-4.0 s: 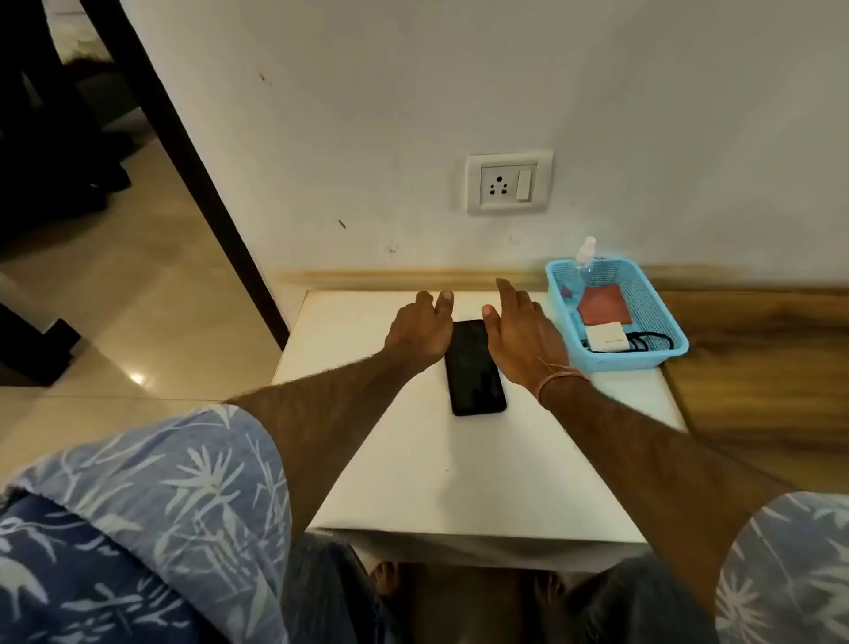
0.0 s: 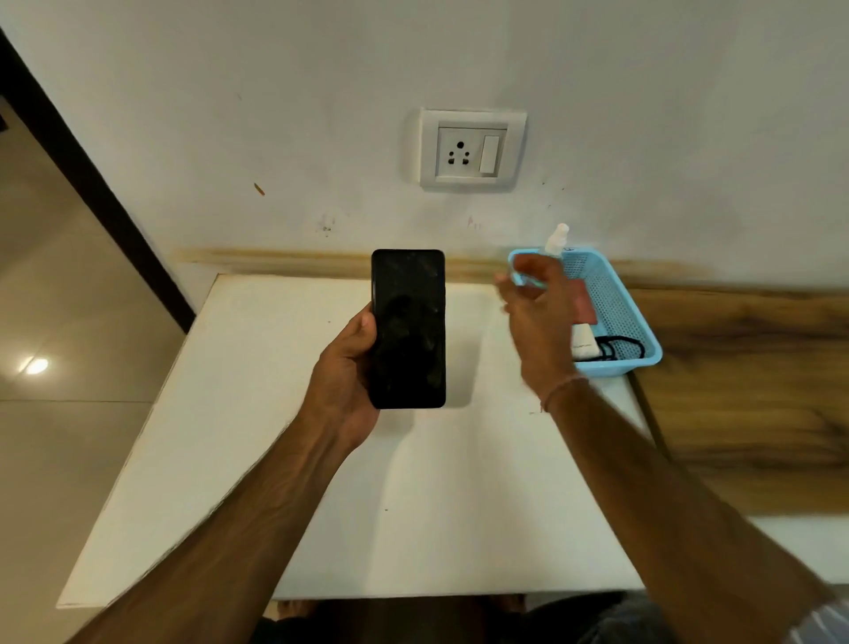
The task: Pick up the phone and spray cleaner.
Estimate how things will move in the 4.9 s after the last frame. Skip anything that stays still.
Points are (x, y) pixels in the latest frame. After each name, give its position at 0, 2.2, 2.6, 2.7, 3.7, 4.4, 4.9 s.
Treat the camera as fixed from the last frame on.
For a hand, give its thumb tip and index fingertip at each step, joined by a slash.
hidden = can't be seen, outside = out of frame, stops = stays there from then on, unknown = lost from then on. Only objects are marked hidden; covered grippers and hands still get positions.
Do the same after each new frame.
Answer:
black smartphone: (407, 328) (383, 311) stops
clear spray bottle: (553, 248) (413, 348) (454, 316) (447, 314) (447, 322) (469, 343) (460, 378)
left hand: (375, 320)/(396, 305) (357, 311)/(386, 304) (359, 308)/(378, 299) stops
right hand: (500, 275)/(515, 261) (402, 326)/(416, 246) (420, 319)/(452, 246) (415, 315)/(446, 245) (429, 316)/(460, 255) (455, 335)/(481, 277) (450, 369)/(469, 314)

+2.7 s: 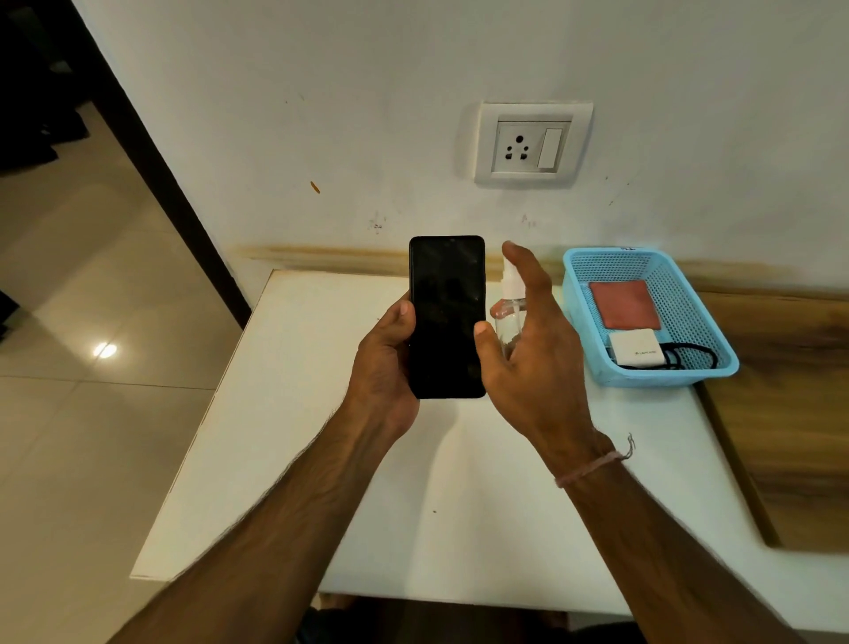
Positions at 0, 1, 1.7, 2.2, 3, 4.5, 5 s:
clear spray bottle: (512, 316) (513, 325) (539, 347) (529, 383) (547, 292) (527, 276) (527, 276)
right hand: (472, 316)/(509, 244) (486, 317)/(522, 255) (513, 337)/(544, 278) (506, 373)/(530, 317) (520, 289)/(546, 270) (621, 291)/(635, 290) (611, 276)/(627, 296)

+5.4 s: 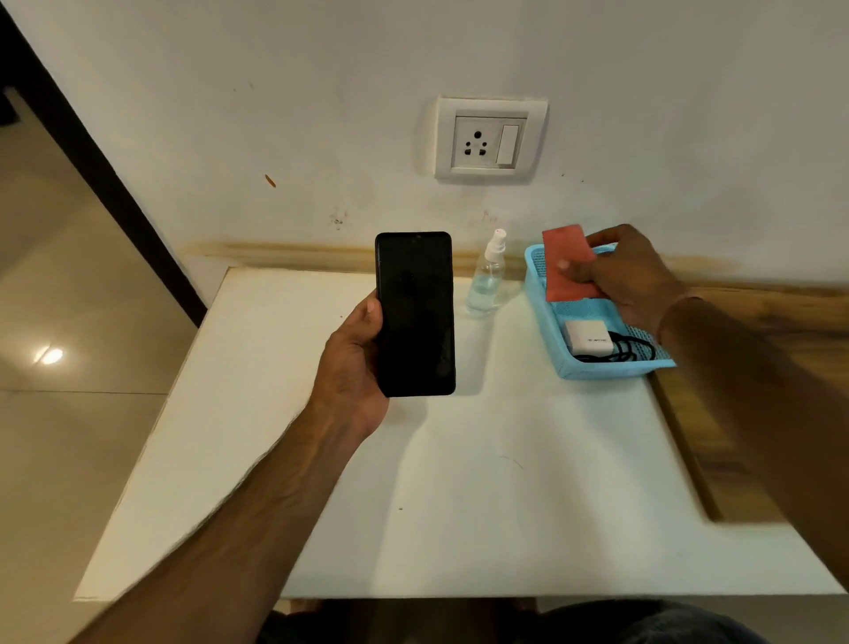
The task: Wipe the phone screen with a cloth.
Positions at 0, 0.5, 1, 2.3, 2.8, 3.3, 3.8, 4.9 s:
black smartphone: (415, 313) (407, 310) (412, 310) (404, 305) (391, 296) (404, 311) (399, 305) (396, 317)
coral pink cloth: (569, 263) (438, 327) (437, 296) (408, 324) (396, 382) (410, 388) (391, 369) (385, 381)
left hand: (382, 304)/(402, 289) (381, 299)/(399, 290) (379, 303)/(398, 294) (369, 295)/(423, 291) (354, 288)/(421, 291) (367, 290)/(436, 302) (358, 288)/(425, 296) (349, 297)/(422, 300)
right hand: (556, 267)/(587, 243) (447, 311)/(455, 275) (441, 303)/(444, 279) (426, 360)/(415, 325) (407, 408)/(380, 356) (413, 424)/(391, 366) (393, 393)/(370, 336) (389, 415)/(366, 361)

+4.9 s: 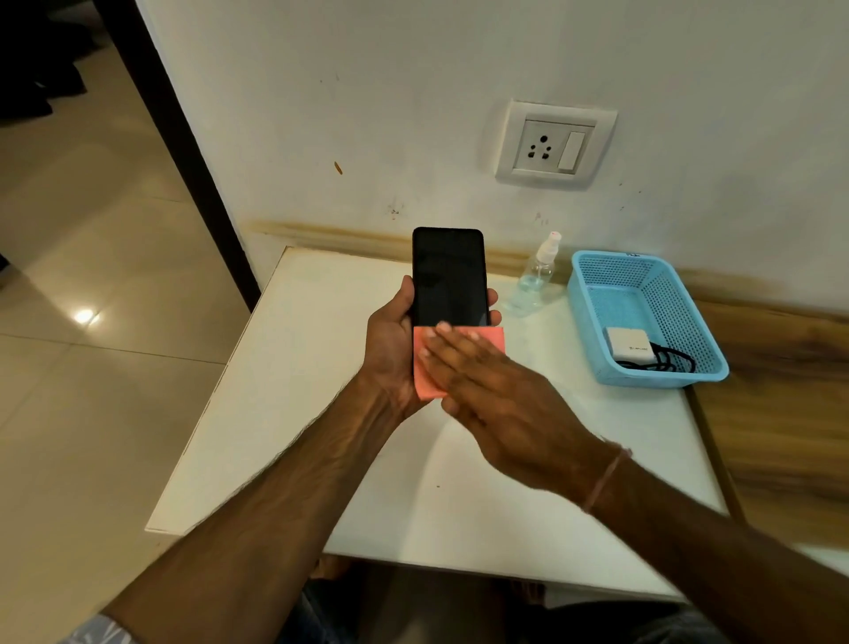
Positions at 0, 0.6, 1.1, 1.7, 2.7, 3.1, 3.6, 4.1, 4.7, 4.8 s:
coral pink cloth: (456, 360) (458, 368) (457, 381) (486, 324) (474, 344) (452, 289) (452, 293) (446, 299) (458, 308) (488, 269)
left hand: (410, 283)/(476, 292) (418, 288)/(478, 300) (420, 290)/(480, 306) (420, 286)/(475, 292) (420, 284)/(475, 292) (431, 292)/(474, 292) (420, 287)/(463, 286) stops
right hand: (445, 395)/(425, 343) (443, 405)/(426, 351) (472, 396)/(436, 359) (480, 350)/(467, 308) (469, 360)/(455, 315) (456, 319)/(438, 280) (442, 330)/(431, 285) (439, 335)/(426, 288) (455, 332)/(441, 287) (478, 303)/(469, 257)

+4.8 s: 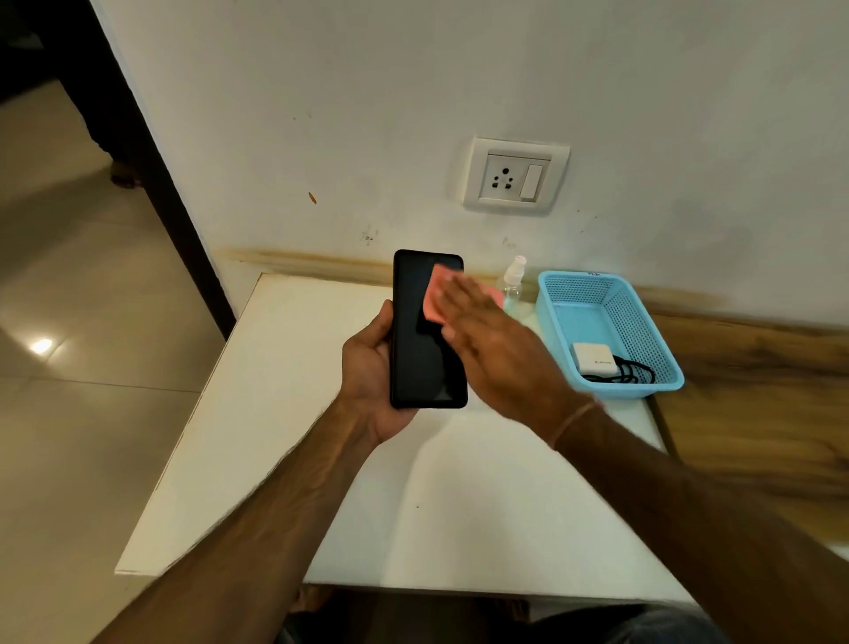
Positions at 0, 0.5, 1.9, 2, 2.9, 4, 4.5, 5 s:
coral pink cloth: (458, 295) (447, 321) (419, 302) (429, 335) (433, 299) (470, 273) stops
left hand: (395, 307)/(439, 306) (398, 305)/(442, 307) (408, 320)/(448, 318) (402, 314)/(447, 318) (402, 313)/(443, 312) (408, 311)/(448, 314) (407, 309)/(444, 312) (402, 304)/(440, 308)
right hand: (449, 327)/(439, 284) (446, 342)/(430, 300) (406, 338)/(394, 299) (419, 368)/(402, 329) (429, 332)/(404, 292) (461, 301)/(457, 253) stops

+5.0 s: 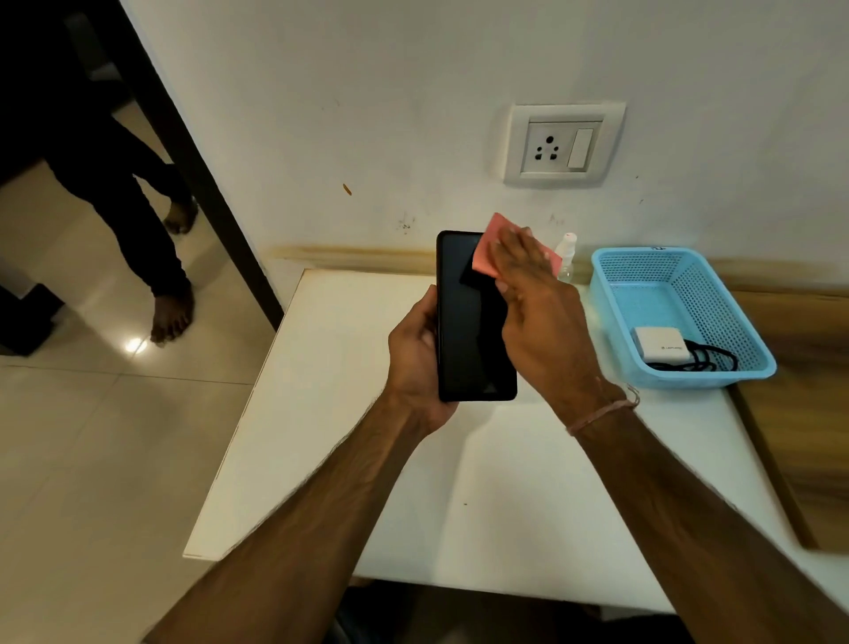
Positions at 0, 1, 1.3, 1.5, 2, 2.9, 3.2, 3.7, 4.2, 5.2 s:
black smartphone: (474, 316) (480, 320) (470, 321) (481, 322) (467, 312) (468, 306) (471, 317) (473, 310) (456, 300) (448, 309)
coral pink cloth: (512, 250) (516, 261) (465, 298) (512, 269) (474, 380) (483, 359) (486, 277) (486, 317) (456, 351) (448, 365)
left hand: (441, 293)/(481, 295) (445, 296)/(484, 298) (438, 297)/(480, 296) (447, 297)/(487, 302) (437, 288)/(491, 297) (434, 285)/(491, 289) (440, 287)/(487, 286) (437, 287)/(490, 289) (423, 285)/(484, 291) (416, 289)/(473, 294)
right hand: (504, 284)/(500, 232) (526, 297)/(506, 241) (485, 325)/(451, 274) (511, 310)/(490, 254) (467, 437)/(449, 373) (488, 397)/(456, 335) (483, 316)/(459, 257) (478, 357)/(463, 293) (440, 398)/(430, 354) (447, 407)/(438, 384)

